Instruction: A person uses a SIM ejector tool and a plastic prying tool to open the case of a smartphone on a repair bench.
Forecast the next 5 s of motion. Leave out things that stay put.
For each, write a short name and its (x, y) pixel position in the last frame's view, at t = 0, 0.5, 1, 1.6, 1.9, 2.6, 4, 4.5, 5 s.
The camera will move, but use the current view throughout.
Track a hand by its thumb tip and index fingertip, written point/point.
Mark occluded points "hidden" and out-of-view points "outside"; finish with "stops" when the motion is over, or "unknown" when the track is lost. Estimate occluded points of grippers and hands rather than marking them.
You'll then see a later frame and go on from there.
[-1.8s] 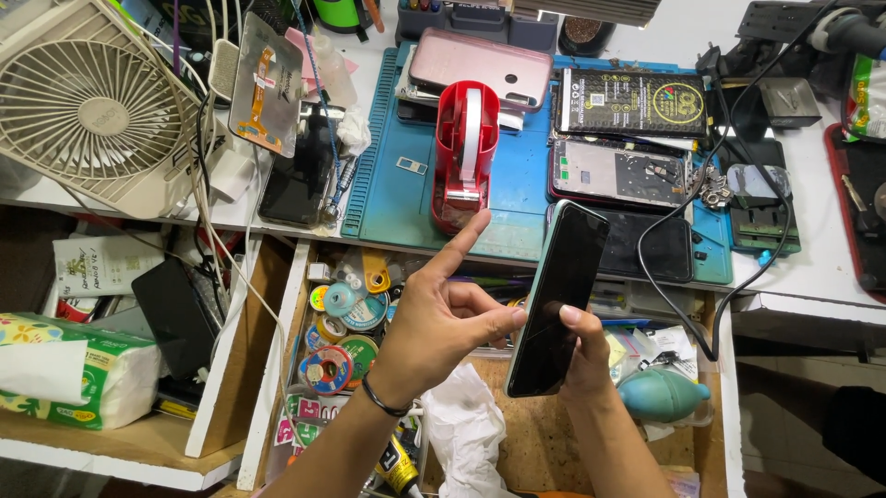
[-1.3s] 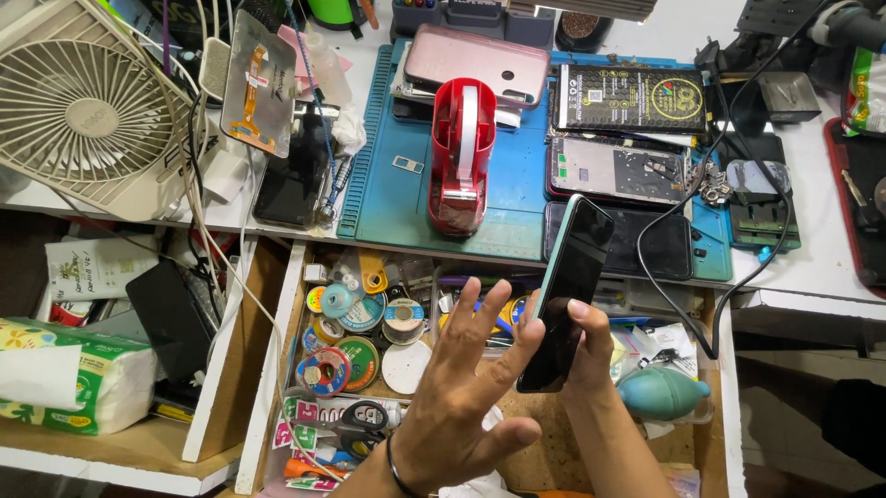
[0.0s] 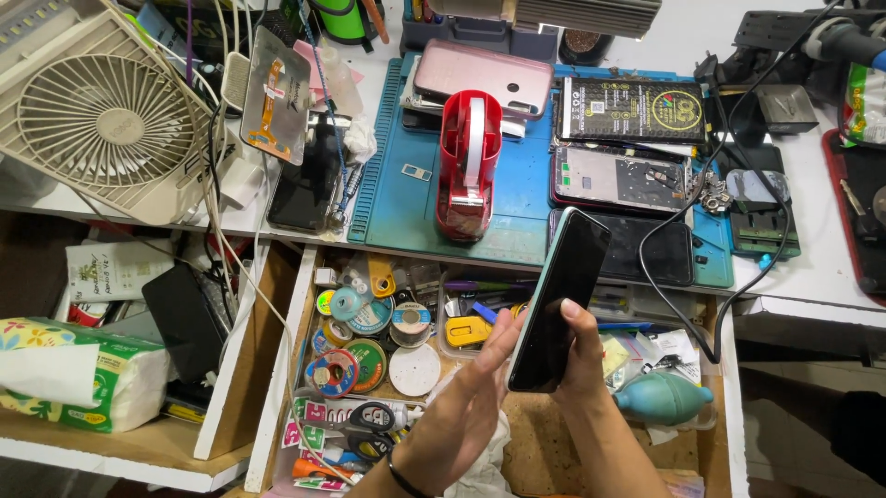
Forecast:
mint green smartphone: (558, 300) (496, 339) (548, 317) (564, 322) (593, 322) (508, 406) (544, 303) (527, 287) (531, 296)
red tape dispenser: (469, 165) (469, 165) (469, 165) (469, 165) (471, 159) (781, 215) (847, 208) (827, 208) (827, 208)
left hand: (489, 351)/(530, 317) (473, 290)/(465, 304) (506, 380)/(503, 357) (494, 226)/(439, 176) (491, 210)/(466, 197) (749, 304)/(731, 210) outside (508, 355)/(520, 292) (517, 384)/(519, 306)
right hand: (566, 304)/(534, 310) (530, 315)/(488, 323) (565, 319)/(520, 249) (605, 324)/(519, 251) (644, 319)/(528, 254) (532, 310)/(493, 279) (567, 311)/(510, 264) (528, 302)/(532, 266) (522, 313)/(530, 246)

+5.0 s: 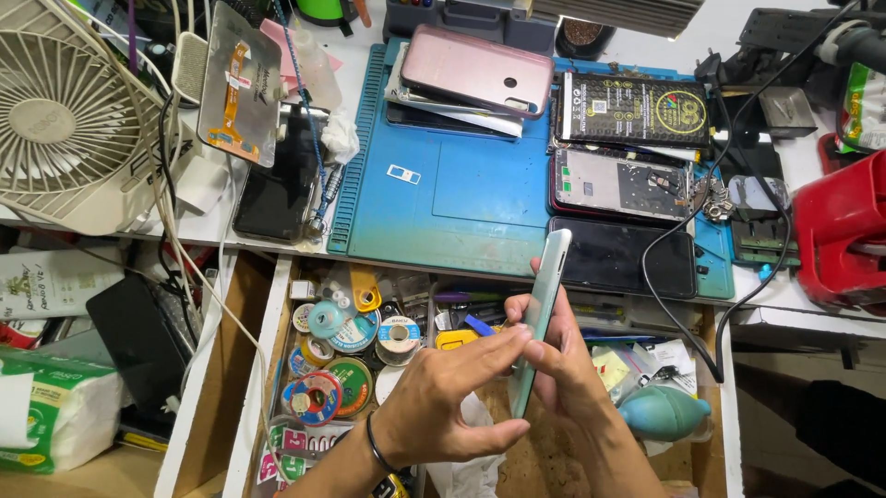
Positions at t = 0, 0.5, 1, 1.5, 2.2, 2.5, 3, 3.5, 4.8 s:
mint green smartphone: (539, 322) (538, 324) (540, 321) (541, 320) (537, 322) (536, 322) (542, 327) (504, 276) (510, 326)
left hand: (525, 423)/(528, 338) (523, 422)/(530, 346) (510, 417)/(528, 343) (510, 416)/(530, 344) (521, 416)/(529, 344) (522, 416)/(527, 344) (530, 423)/(537, 351) (462, 339)/(471, 270) (478, 344)/(464, 269)
right hand: (530, 344)/(532, 262) (536, 348)/(526, 265) (532, 347)/(532, 260) (535, 348)/(535, 259) (531, 344)/(523, 264) (530, 345)/(521, 266) (548, 352)/(525, 261) (560, 319)/(538, 258) (479, 367)/(503, 275)

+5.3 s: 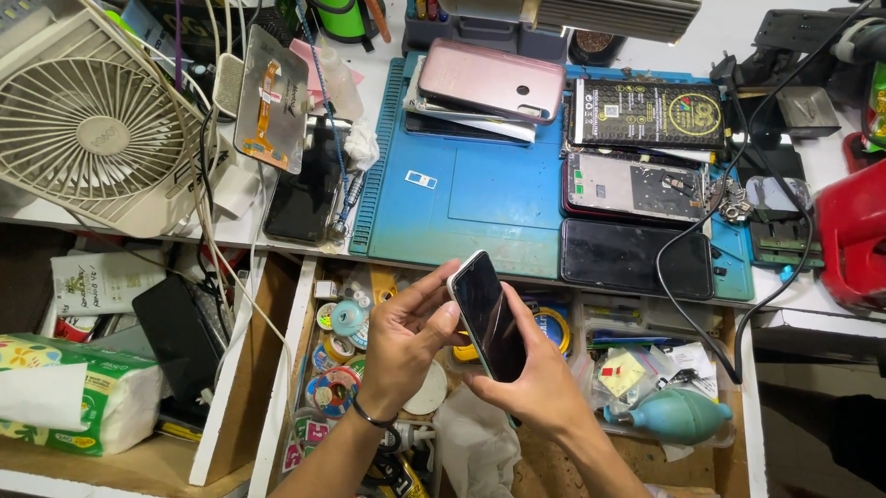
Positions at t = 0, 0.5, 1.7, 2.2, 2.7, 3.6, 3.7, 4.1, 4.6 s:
mint green smartphone: (486, 317) (489, 312) (504, 336) (519, 325) (524, 323) (644, 324) (629, 319) (565, 312) (530, 286)
left hand: (458, 308)/(459, 265) (455, 303)/(457, 266) (471, 308)/(465, 257) (487, 338)/(491, 289) (493, 340)/(503, 347) (456, 305)/(467, 291) (482, 326)/(485, 315) (467, 325)/(473, 312) (503, 319)/(476, 309)
right hand: (469, 375)/(496, 280) (480, 370)/(511, 275) (513, 326)/(500, 306) (529, 314)/(514, 299) (535, 313)/(522, 299) (661, 340)/(625, 305) (643, 311)/(613, 297) (580, 301)/(564, 297) (547, 282)/(536, 267)

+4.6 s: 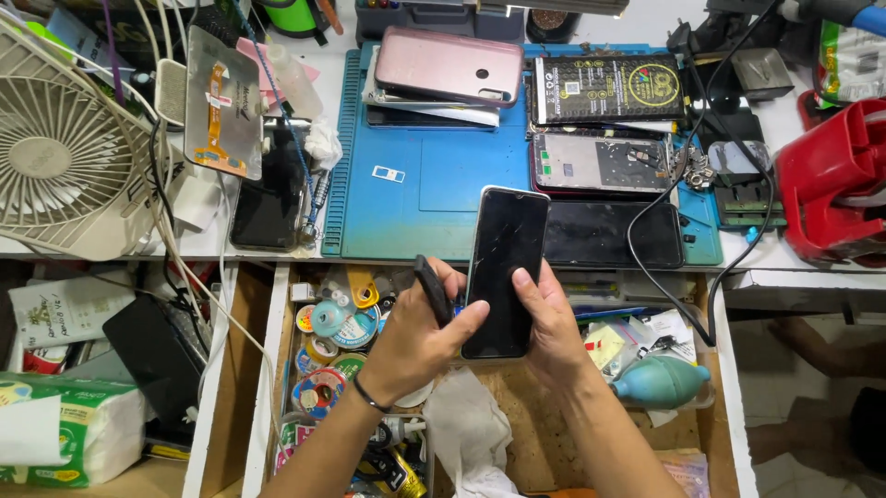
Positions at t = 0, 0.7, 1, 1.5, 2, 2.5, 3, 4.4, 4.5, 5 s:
mint green smartphone: (504, 273) (513, 311) (508, 310) (507, 312) (499, 319) (510, 314) (514, 315) (543, 298) (547, 296) (550, 291)
black-handled prying tool: (433, 290) (396, 293) (432, 322) (434, 324) (424, 327) (428, 336) (432, 341) (437, 351) (444, 360) (451, 351)
left hand: (478, 308)/(451, 302) (418, 292)/(427, 260) (453, 312)/(455, 275) (461, 312)/(460, 289) (453, 313)/(450, 286) (452, 319)/(454, 297) (466, 322)/(466, 303) (477, 332)/(485, 316) (482, 330)/(491, 316) (485, 323)/(495, 298)
right hand: (520, 267)/(508, 253) (529, 289)/(516, 276) (520, 290)/(507, 267) (517, 296)/(509, 268) (506, 300)/(496, 270) (526, 294)/(514, 276) (529, 296)/(520, 269) (554, 285)/(549, 259) (554, 285)/(557, 254) (544, 287)/(528, 262)

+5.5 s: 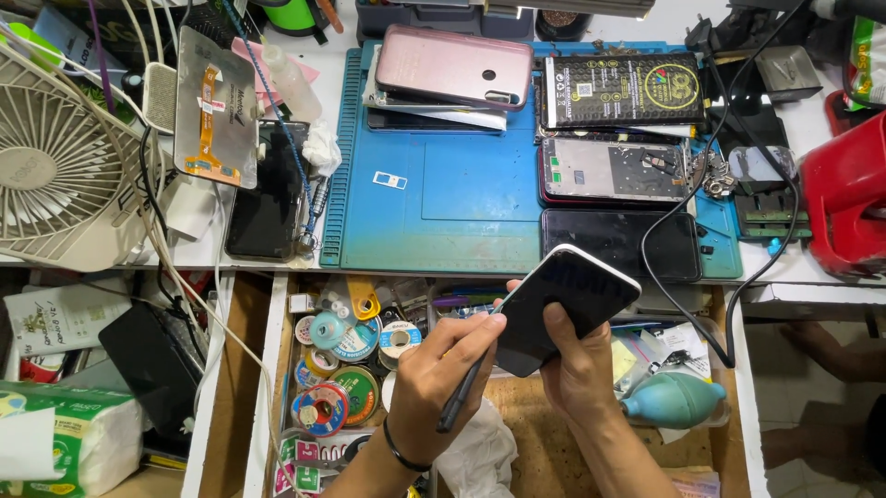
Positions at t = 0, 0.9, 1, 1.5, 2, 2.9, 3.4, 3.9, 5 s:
mint green smartphone: (562, 310) (543, 318) (544, 319) (537, 319) (548, 317) (558, 295) (612, 311) (592, 276) (596, 275)
black-handled prying tool: (465, 380) (465, 377) (459, 379) (437, 340) (392, 331) (460, 356) (379, 372) (434, 361) (368, 297)
left hand: (493, 342)/(502, 319) (486, 340)/(491, 322) (487, 342)/(492, 326) (479, 328)/(490, 316) (437, 317)/(436, 293) (480, 360)/(505, 331) (403, 372)/(429, 359) (466, 357)/(468, 315) (409, 293)/(391, 275)
right hand: (550, 306)/(537, 277) (536, 305)/(521, 281) (536, 308)/(519, 286) (541, 302)/(521, 282) (573, 292)/(543, 280) (548, 325)/(517, 306) (637, 327)/(595, 317) (588, 297)/(564, 278) (580, 299)/(584, 267)

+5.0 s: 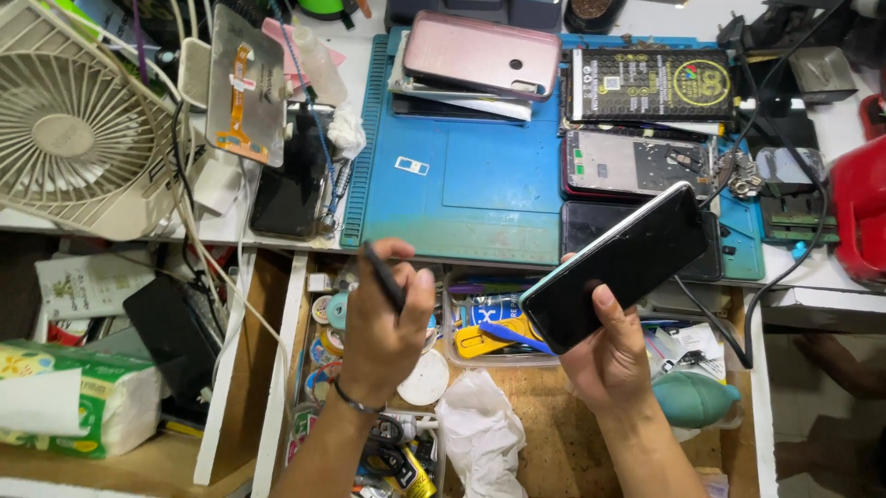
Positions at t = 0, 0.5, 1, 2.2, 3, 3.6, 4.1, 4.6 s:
mint green smartphone: (615, 268) (607, 268) (597, 271) (610, 271) (596, 279) (593, 280) (595, 279) (588, 285)
black-handled prying tool: (386, 279) (430, 223) stops
left hand: (429, 276)/(411, 259) (336, 227)/(314, 239) outside (454, 408)/(428, 406) (515, 353)/(527, 365) (515, 353)/(524, 369) (506, 345)/(516, 361) (512, 347)/(534, 350)
right hand: (597, 291)/(603, 260) (587, 296)/(595, 247) (584, 297)/(578, 255) (609, 286)/(596, 248) (594, 293)/(572, 263) (587, 296)/(572, 259) (578, 301)/(583, 254) (591, 292)/(563, 268)

